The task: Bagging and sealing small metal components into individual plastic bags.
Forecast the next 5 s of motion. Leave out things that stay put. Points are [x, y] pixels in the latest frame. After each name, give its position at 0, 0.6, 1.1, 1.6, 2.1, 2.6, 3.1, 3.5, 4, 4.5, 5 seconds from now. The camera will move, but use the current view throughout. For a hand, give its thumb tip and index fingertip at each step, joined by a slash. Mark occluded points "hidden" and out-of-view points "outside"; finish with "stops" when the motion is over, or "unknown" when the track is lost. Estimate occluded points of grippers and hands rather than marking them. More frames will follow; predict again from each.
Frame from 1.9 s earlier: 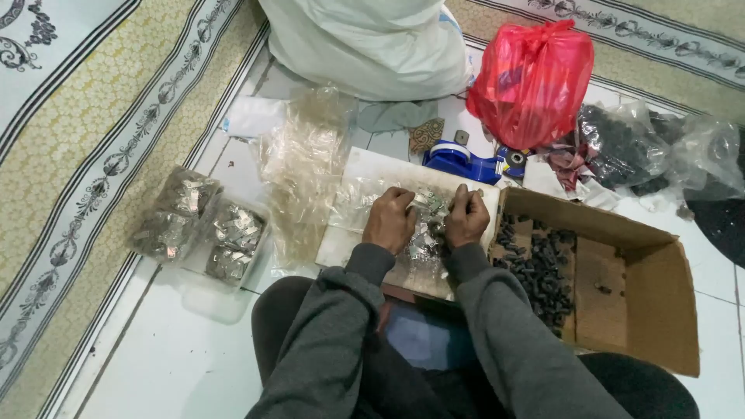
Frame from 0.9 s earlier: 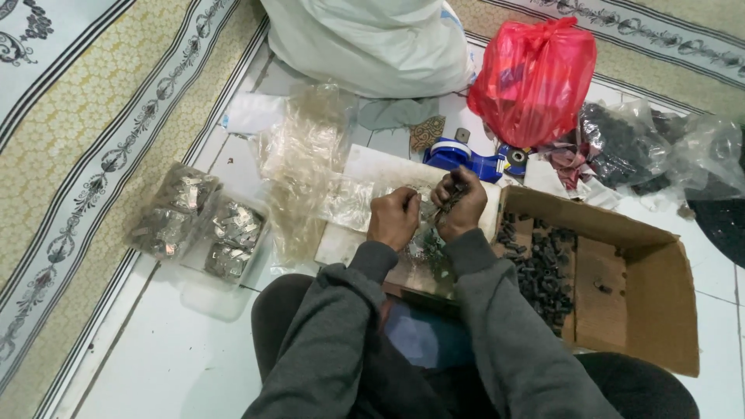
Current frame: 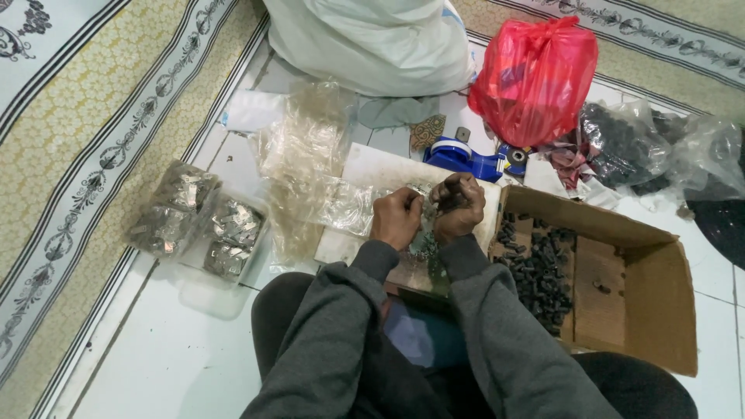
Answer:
bunch of small silver metal pieces: [445, 204] [429, 225] [430, 236] [438, 224] [429, 228] [436, 226] [447, 217] [449, 214] [433, 208] [432, 210] [426, 218]
left hand: [418, 197]/[419, 199] [418, 198]/[418, 198] [419, 201]/[412, 192] [413, 202]/[420, 197] [417, 212]/[422, 182] [417, 213]/[429, 198] [419, 214]/[426, 188] [420, 214]/[426, 187] [424, 214]/[427, 187] [424, 215]/[428, 188] [410, 203]/[415, 178]
right hand: [465, 184]/[452, 181] [462, 192]/[442, 179] [436, 204]/[432, 191] [429, 241]/[458, 196] [417, 222]/[420, 203] [453, 193]/[446, 189] [490, 178]/[477, 189] [478, 167]/[473, 182] [443, 166]/[442, 179] [457, 182]/[451, 195] [407, 245]/[441, 191]

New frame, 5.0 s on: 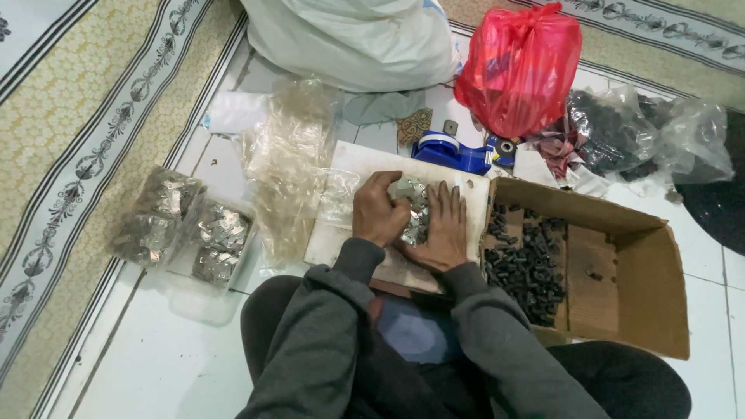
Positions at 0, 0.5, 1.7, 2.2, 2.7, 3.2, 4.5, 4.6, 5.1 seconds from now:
clear plastic bag: [343, 197] [342, 197] [347, 196] [349, 196] [350, 196] [347, 197] [346, 196] [346, 199] [386, 192]
bunch of small silver metal pieces: [414, 214] [416, 222] [430, 217] [438, 215] [442, 209] [422, 198] [421, 237] stops
left hand: [397, 199]/[400, 174] [399, 203]/[403, 178] [405, 206]/[409, 183] [408, 207]/[412, 187] [411, 211]/[413, 185] [411, 211]/[412, 183] [408, 212]/[410, 182] [406, 208]/[408, 180] [386, 185]/[387, 159]
right hand: [396, 242]/[428, 185] [409, 221]/[405, 201] [464, 176]/[452, 190] [485, 176]/[466, 195] [492, 163]/[468, 181] [450, 171]/[442, 184] [425, 199]/[423, 176] [417, 206]/[420, 190] [404, 181]/[409, 187]

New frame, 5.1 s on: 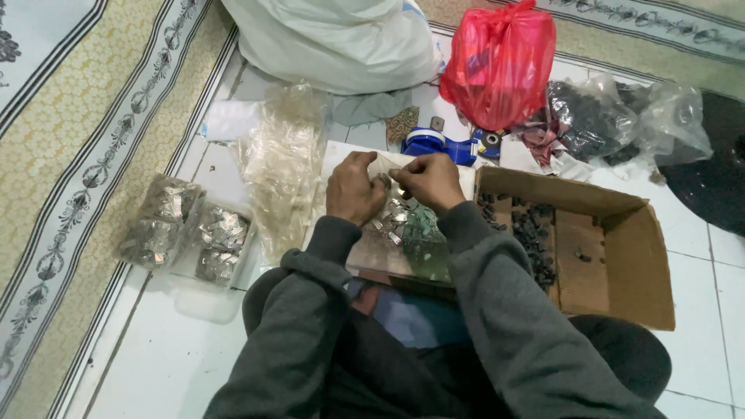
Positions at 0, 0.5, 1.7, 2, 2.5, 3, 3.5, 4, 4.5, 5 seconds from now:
clear plastic bag: [375, 186] [348, 156] [364, 224] [333, 201] [339, 203] stops
bunch of small silver metal pieces: [410, 223] [410, 223] [399, 217] [407, 219] [414, 228] [415, 226] [426, 222] [434, 215] [435, 212] [440, 208]
left hand: [374, 180]/[374, 156] [332, 107]/[340, 76] [382, 178]/[395, 155] [397, 194]/[407, 170] [402, 204]/[413, 180] [397, 200]/[412, 179] [398, 201]/[409, 180] [400, 203]/[412, 182] stops
right hand: [391, 175]/[396, 181] [375, 103]/[393, 117] [398, 220]/[411, 194] [383, 227]/[407, 183] [405, 205]/[415, 199] [419, 201]/[419, 186] [441, 174]/[436, 177] [455, 174]/[447, 184] [455, 176]/[449, 182] [458, 172]/[453, 182]

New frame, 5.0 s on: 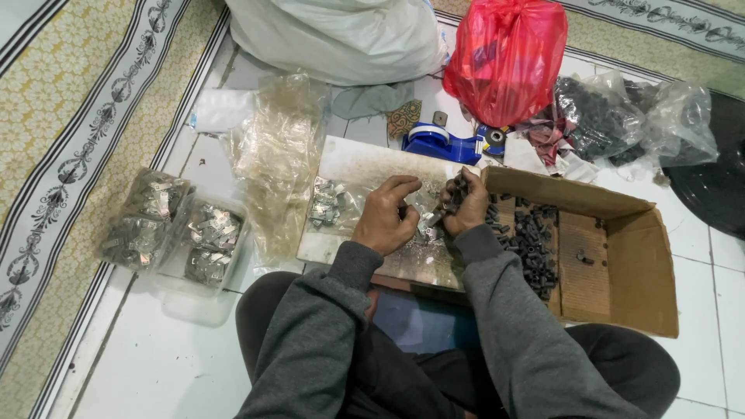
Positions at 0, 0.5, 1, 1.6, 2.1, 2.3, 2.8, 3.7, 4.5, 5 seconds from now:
bunch of small silver metal pieces: [445, 207] [454, 193] [436, 200] [428, 209] [424, 225] [424, 225] [407, 225] [415, 224] [448, 202] [456, 198]
left hand: [407, 207]/[421, 185] [414, 211]/[421, 184] [419, 211]/[417, 181] [417, 213]/[418, 182] [412, 211]/[416, 181] [398, 202]/[401, 169] [385, 196]/[390, 163] [392, 201]/[398, 170] [404, 210]/[412, 180] [406, 211]/[416, 179]
right hand: [465, 170]/[459, 180] [480, 151]/[472, 165] [440, 167]/[440, 173] [445, 184]/[434, 165] [437, 195]/[434, 173] [440, 214]/[445, 174] [372, 220]/[387, 187] [418, 203]/[424, 200] [470, 164]/[457, 182] [492, 159]/[477, 181]

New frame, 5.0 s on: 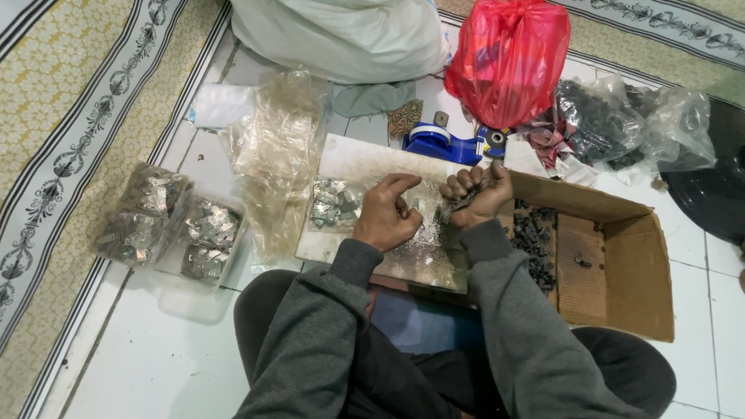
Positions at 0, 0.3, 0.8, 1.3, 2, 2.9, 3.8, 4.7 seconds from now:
clear plastic bag: [342, 204] [344, 203] [343, 203] [343, 203] [343, 202] [343, 204] [347, 184] [365, 208]
bunch of small silver metal pieces: [459, 200] [453, 189] [433, 192] [433, 191] [426, 197] [415, 242] [415, 242] [401, 219]
left hand: [409, 212]/[419, 180] [414, 210]/[419, 178] [417, 207]/[419, 178] [416, 209]/[420, 179] [415, 209]/[419, 178] [412, 209]/[414, 179] [319, 146]/[330, 131] [378, 167]/[384, 148]
right hand: [496, 162]/[480, 184] [488, 149]/[472, 172] [441, 158]/[448, 177] [438, 164]/[443, 174] [436, 169]/[437, 176] [421, 206]/[426, 198] [375, 141]/[378, 151] [377, 255]/[420, 187]

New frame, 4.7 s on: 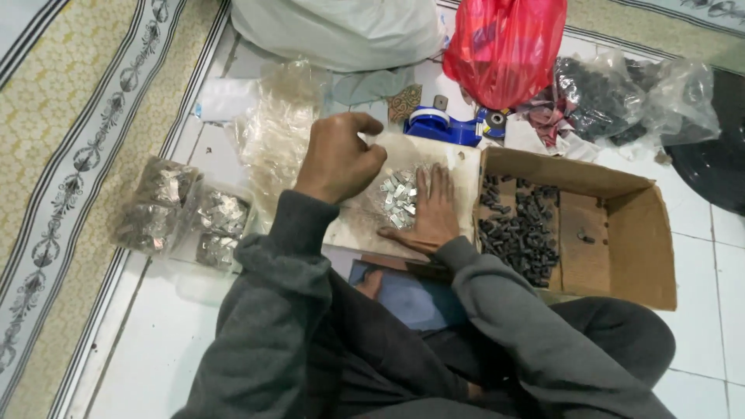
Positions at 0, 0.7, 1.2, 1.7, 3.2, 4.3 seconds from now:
clear plastic bag: [363, 186] [406, 167] [410, 174] [345, 183] [357, 186] [388, 174]
bunch of small silver metal pieces: [400, 199] [405, 208] [414, 208] [447, 180] [467, 159] [400, 205]
left hand: [374, 146]/[379, 128] [398, 165]/[409, 148] [400, 169]/[408, 153] [411, 180]/[419, 158] [436, 187]/[430, 160] [384, 181]/[383, 153]
right hand: [379, 235]/[418, 167] [392, 191]/[396, 187] [417, 162]/[423, 177] [449, 153]/[448, 166] [471, 130]/[473, 148] [397, 200]/[396, 192]

